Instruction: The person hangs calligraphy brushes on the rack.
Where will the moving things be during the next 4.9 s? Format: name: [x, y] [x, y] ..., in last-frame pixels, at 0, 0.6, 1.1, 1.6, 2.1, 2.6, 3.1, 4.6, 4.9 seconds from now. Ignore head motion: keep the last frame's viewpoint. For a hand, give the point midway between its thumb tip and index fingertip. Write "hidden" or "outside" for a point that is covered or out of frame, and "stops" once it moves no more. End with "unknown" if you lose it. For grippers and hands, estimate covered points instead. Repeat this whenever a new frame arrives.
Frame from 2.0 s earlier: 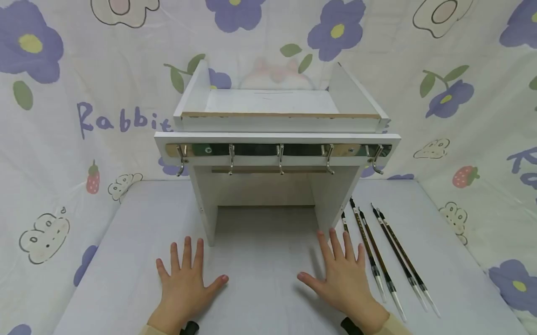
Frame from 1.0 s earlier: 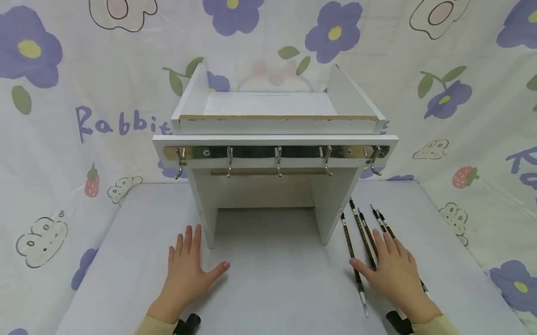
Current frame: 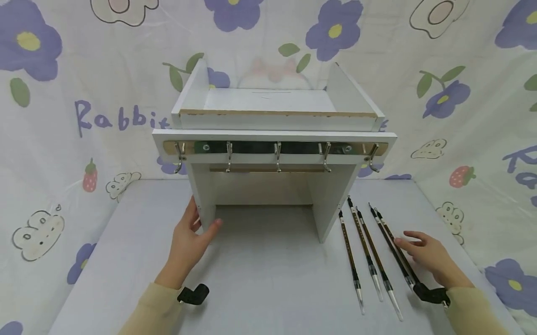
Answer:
reddish-brown calligraphy brush: [401, 253] [403, 259] [407, 260] [407, 259] [404, 252] [408, 251] [406, 233] hidden hidden
right hand: [392, 230] [389, 234] [390, 237] [390, 238] [391, 238] [395, 232] [394, 212] [375, 223] [371, 223]

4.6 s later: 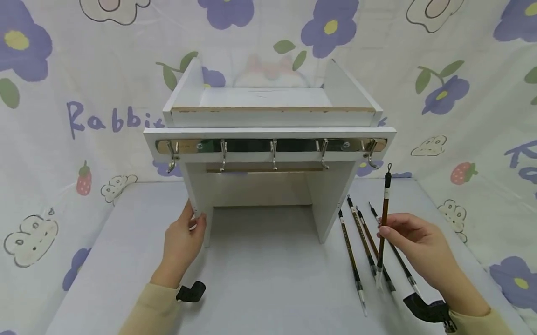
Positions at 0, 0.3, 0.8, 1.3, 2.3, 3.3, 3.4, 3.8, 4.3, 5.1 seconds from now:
reddish-brown calligraphy brush: [383, 225] [379, 226] [379, 227] [379, 226] [374, 231] [380, 228] [379, 227] [378, 228] [367, 216] [356, 209]
right hand: [376, 222] [371, 222] [371, 221] [371, 221] [367, 225] [372, 223] [372, 223] [370, 222] [359, 218] [349, 209]

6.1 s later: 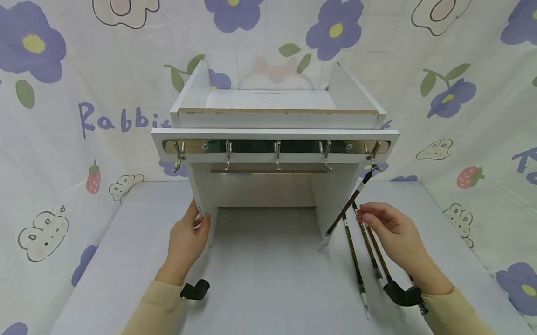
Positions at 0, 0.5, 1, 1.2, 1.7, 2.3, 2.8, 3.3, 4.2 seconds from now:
black calligraphy brush: [402, 258] [402, 258] [402, 258] [402, 258] [402, 258] [395, 250] [395, 250] [397, 245] [403, 230]
right hand: [357, 209] [370, 209] [382, 215] [383, 218] [386, 228] [387, 236] [386, 236] [387, 236] [385, 218]

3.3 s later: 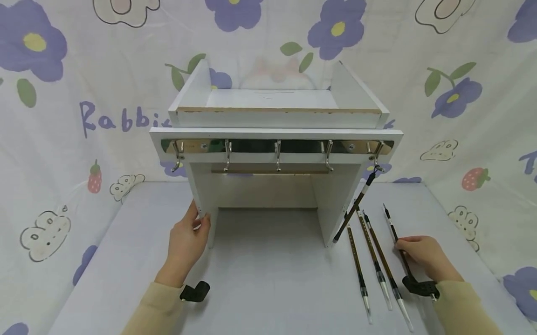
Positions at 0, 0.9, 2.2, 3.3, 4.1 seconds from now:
black calligraphy brush: [399, 248] [399, 232] [370, 226] [343, 226] [345, 227]
right hand: [390, 238] [388, 219] [363, 227] [341, 222] [341, 222]

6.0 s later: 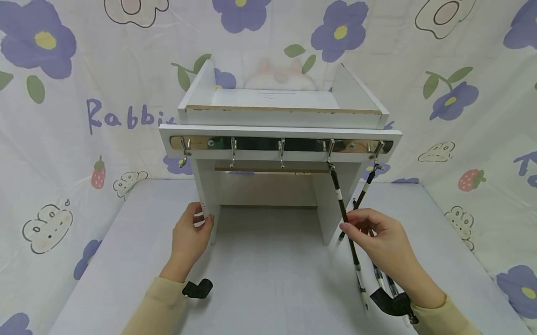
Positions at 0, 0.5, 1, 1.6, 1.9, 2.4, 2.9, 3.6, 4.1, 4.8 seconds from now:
black calligraphy brush: [346, 221] [339, 224] [323, 218] [319, 213] [320, 213] [319, 213] [316, 210] stops
right hand: [342, 219] [336, 220] [321, 217] [317, 213] [318, 213] [317, 213] [317, 213] [320, 214] [354, 220] [371, 229]

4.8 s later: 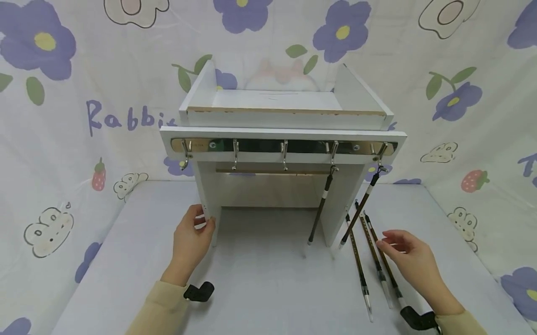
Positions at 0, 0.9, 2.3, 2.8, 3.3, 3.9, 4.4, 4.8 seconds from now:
large brown calligraphy brush: [385, 262] [385, 262] [382, 252] [381, 235] [387, 229] [400, 229] [406, 219] [398, 219]
right hand: [374, 231] [376, 241] [377, 241] [380, 226] [386, 217] [391, 215] stops

